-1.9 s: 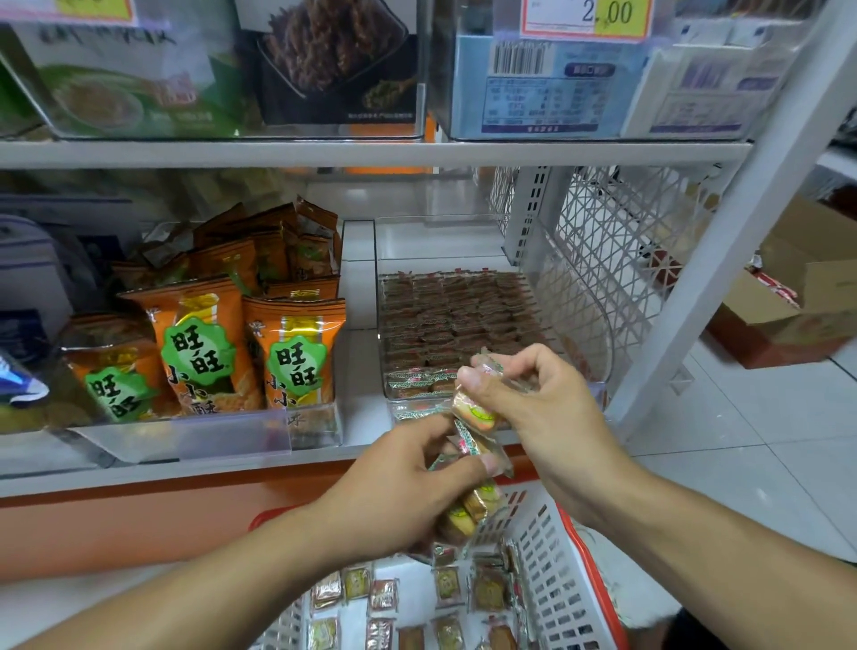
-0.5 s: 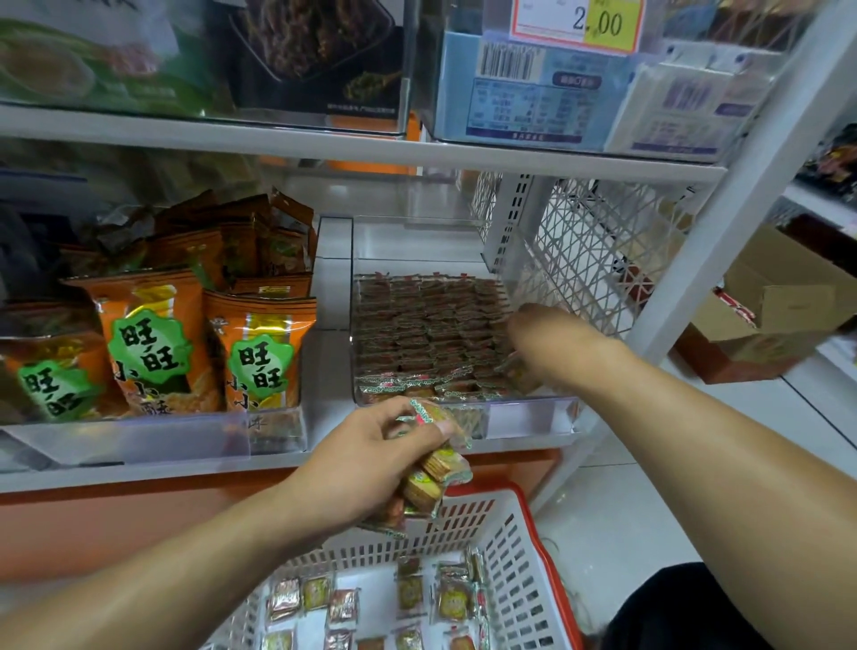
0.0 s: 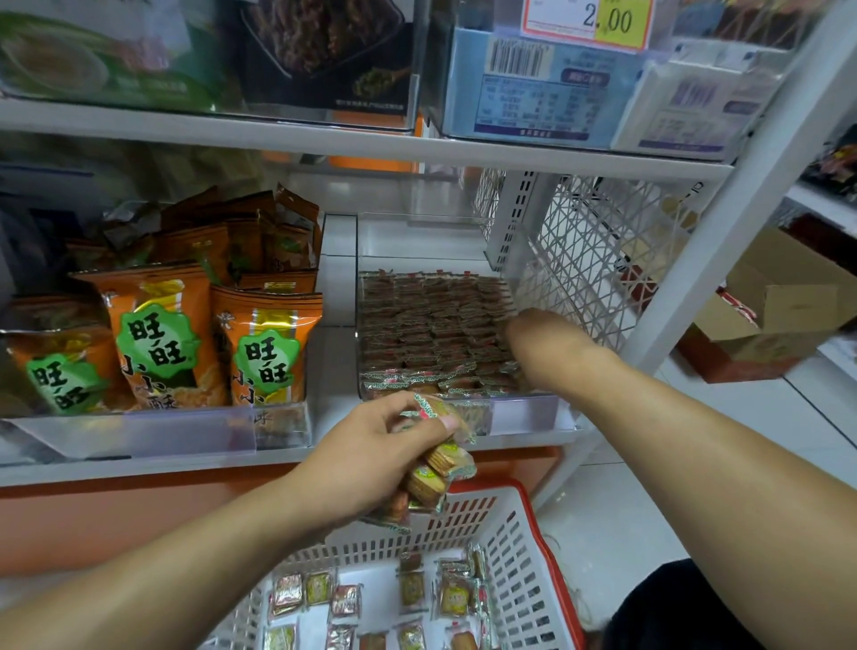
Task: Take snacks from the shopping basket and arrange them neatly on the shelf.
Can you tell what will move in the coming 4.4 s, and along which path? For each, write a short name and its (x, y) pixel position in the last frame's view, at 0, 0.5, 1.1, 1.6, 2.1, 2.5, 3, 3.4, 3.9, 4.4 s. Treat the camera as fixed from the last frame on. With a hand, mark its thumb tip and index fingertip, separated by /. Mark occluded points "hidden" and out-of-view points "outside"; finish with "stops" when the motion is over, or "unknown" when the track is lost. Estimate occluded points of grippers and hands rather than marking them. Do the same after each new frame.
bunch of small wrapped cake packets: (428, 464) (425, 458) (418, 453) (405, 453) (403, 506) (400, 465) (416, 480) (421, 458) (414, 456) (408, 444)
small stack of wrapped yellow cakes: hidden (440, 406) (455, 374) (484, 399) (479, 473) (477, 390) (456, 411) (553, 329) hidden hidden
left hand: (457, 412)/(458, 424) (450, 404)/(460, 412) (447, 390)/(453, 374) (438, 390)/(460, 390) (465, 438)/(477, 437) (441, 419)/(444, 407) (454, 447)/(441, 444) (455, 430)/(440, 375) (450, 427)/(431, 377) (437, 410)/(420, 366)
right hand: (536, 356)/(522, 342) (539, 358)/(528, 344) (473, 384)/(461, 365) (493, 399)/(459, 372) (489, 489)/(439, 439) (479, 413)/(456, 379) (457, 431)/(434, 377) (539, 350)/(537, 322) (547, 370)/(533, 379) (547, 365)/(538, 364)

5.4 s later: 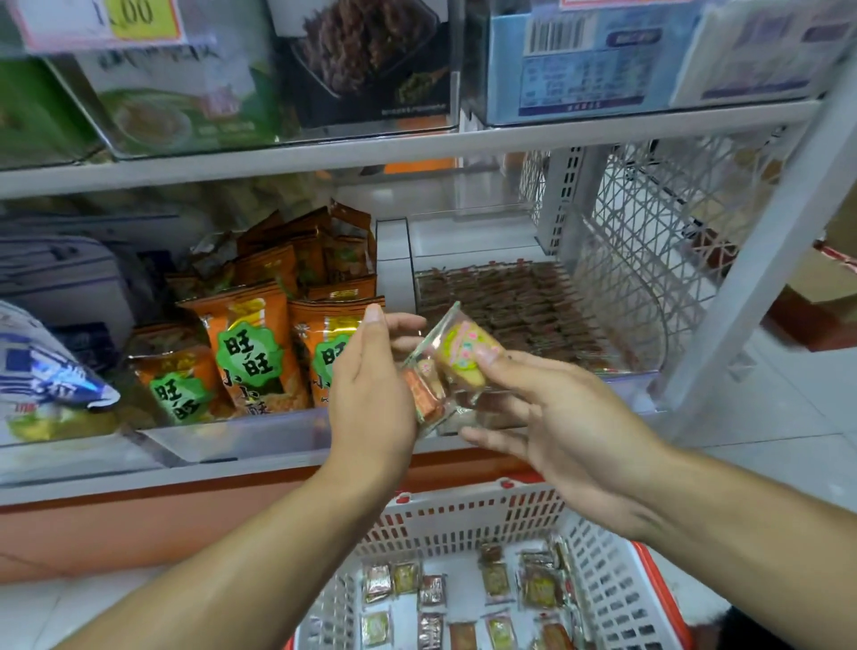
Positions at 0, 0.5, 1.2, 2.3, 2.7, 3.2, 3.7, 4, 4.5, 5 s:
bunch of small wrapped cake packets: (446, 369) (461, 372) (424, 349) (474, 384) (477, 370) (446, 258) (429, 258) stops
left hand: (367, 305)/(427, 327) (409, 343)/(428, 318) (421, 325)/(447, 348) (434, 358)/(460, 329) (435, 340)/(455, 302) (492, 387)/(445, 310) (497, 393)/(476, 344) (492, 394)/(475, 347) (489, 399)/(470, 352) (473, 527)/(466, 489)
right hand: (474, 359)/(453, 367) (485, 379)/(479, 379) (469, 388)/(457, 358) (486, 404)/(459, 359) (488, 393)/(466, 348) (442, 275)/(447, 253) (440, 265)/(454, 236) (446, 276)/(439, 286) (456, 268)/(454, 278) (486, 414)/(463, 422)

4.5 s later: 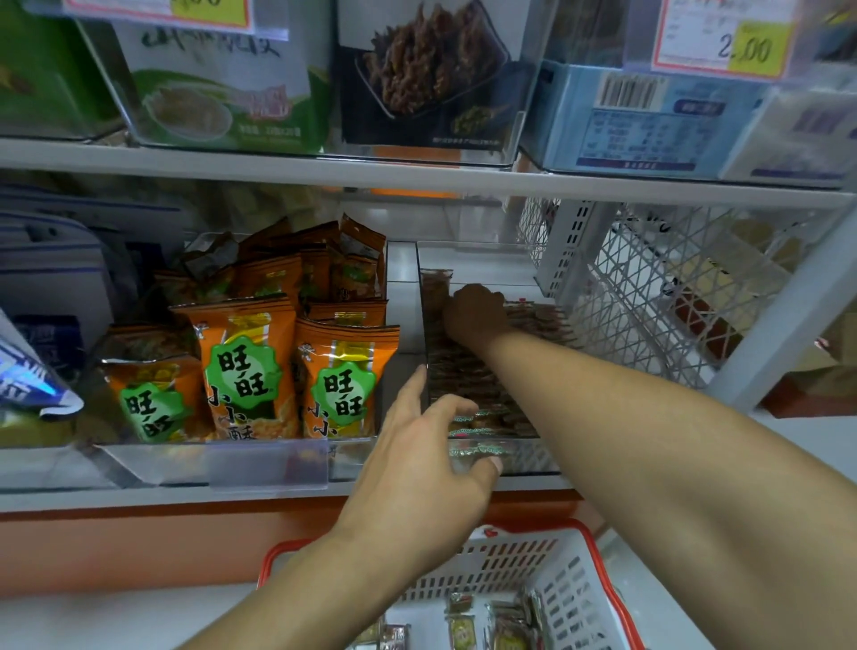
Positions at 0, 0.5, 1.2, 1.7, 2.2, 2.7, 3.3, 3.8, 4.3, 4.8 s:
bunch of small wrapped cake packets: hidden hidden outside outside outside (429, 605) (503, 491) (466, 470) (490, 467) (486, 446)
small stack of wrapped orange cakes: hidden hidden outside outside outside (465, 566) (574, 478) (521, 518) (589, 483) (577, 521)
left hand: (500, 449)/(482, 395) (466, 588)/(459, 542) outside outside outside (443, 580)/(457, 584) (508, 459)/(507, 471) (477, 455)/(506, 454) (523, 496)/(508, 454) (504, 477)/(483, 432)
right hand: (461, 300)/(457, 310) (498, 467)/(476, 474) outside outside outside (423, 620)/(428, 595) (519, 549)/(496, 468) (491, 523)/(477, 483) (532, 504)/(521, 470) (536, 493)/(503, 470)

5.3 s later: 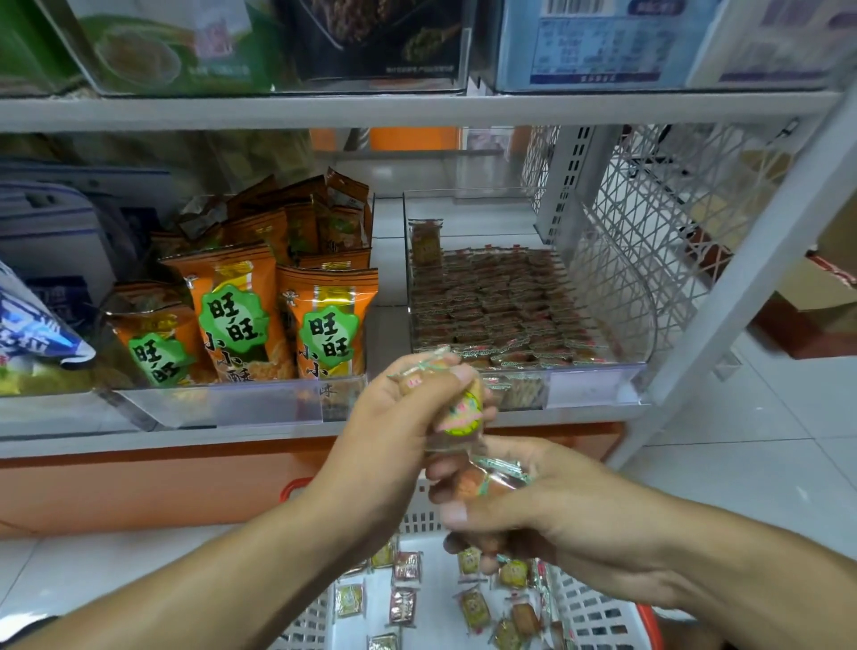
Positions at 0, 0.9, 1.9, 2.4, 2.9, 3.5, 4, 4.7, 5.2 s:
bunch of small wrapped cake packets: (449, 399) (413, 407) (440, 442) (432, 433) (424, 355) (420, 346) (418, 364) (440, 364) (455, 276)
small stack of wrapped orange cakes: (485, 482) (531, 383) (534, 427) (513, 424) (474, 293) (438, 246) (416, 252) stops
left hand: (468, 371)/(467, 365) (463, 399)/(465, 380) (499, 457)/(499, 444) (481, 445)/(484, 439) (472, 358)/(405, 295) (471, 349)/(418, 303) (344, 279)/(426, 314) (408, 294)/(482, 352) (441, 308)/(409, 296)
right hand: (434, 524)/(426, 485) (508, 395)/(504, 380) (488, 503)/(540, 416) (530, 448)/(507, 388) (449, 304)/(460, 270) (431, 251)/(445, 226) (422, 269)/(419, 259) (443, 371)/(420, 304) (444, 294)/(447, 263)

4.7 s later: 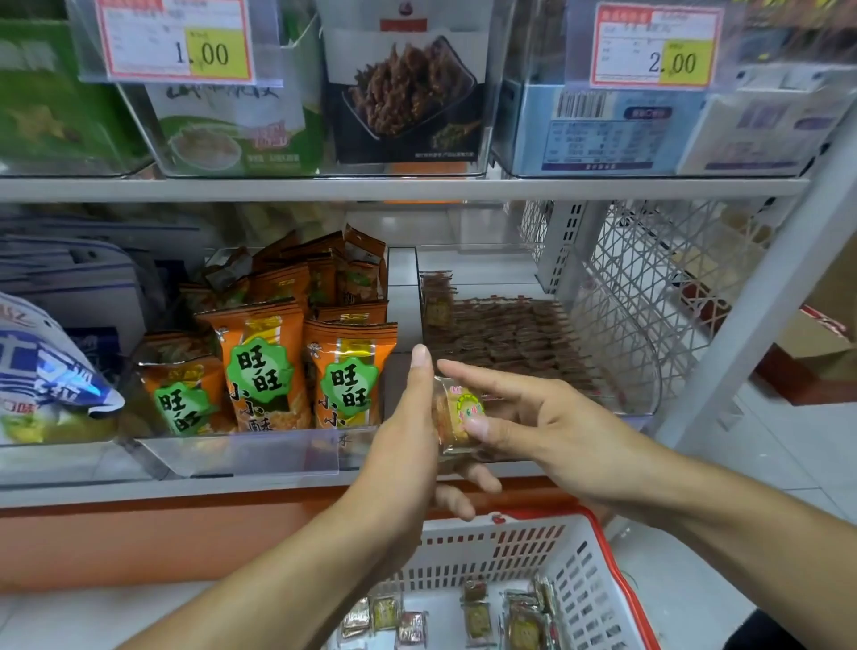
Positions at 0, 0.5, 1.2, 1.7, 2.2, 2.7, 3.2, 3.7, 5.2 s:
bunch of small wrapped cake packets: (458, 415) (466, 327) (444, 313) (444, 316) (438, 318) (447, 321) (442, 323) stops
left hand: (432, 350)/(498, 404) (460, 362)/(426, 348) (465, 386)/(429, 356) (476, 441)/(448, 416) (458, 437)/(441, 420) (472, 416)/(444, 382) (517, 506)/(495, 483) outside/(471, 612) outside/(424, 617)
right hand: (465, 424)/(441, 358) (456, 344)/(459, 315) (453, 324)/(444, 302) (467, 318)/(449, 284) (457, 376)/(439, 337) (467, 314)/(471, 311) (453, 319)/(450, 314) (460, 354)/(457, 354) (485, 638)/(502, 578)

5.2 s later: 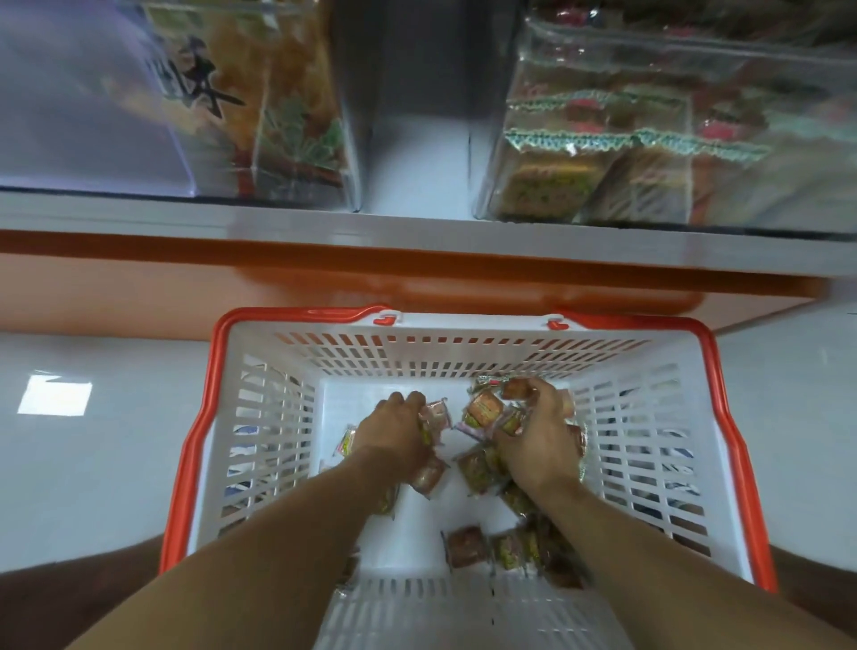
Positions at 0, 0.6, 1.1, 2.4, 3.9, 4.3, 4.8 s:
handful of small wrapped cake packets: (431, 421) (467, 437) (445, 458) hidden hidden hidden hidden
small stack of wrapped yellow cakes: (506, 415) (490, 404) (473, 421) hidden hidden hidden hidden
left hand: (423, 444)/(423, 404) (465, 445)/(466, 388) (438, 465)/(458, 436) unknown
right hand: (492, 433)/(523, 380) (476, 411)/(508, 385) (459, 443)/(465, 404) unknown

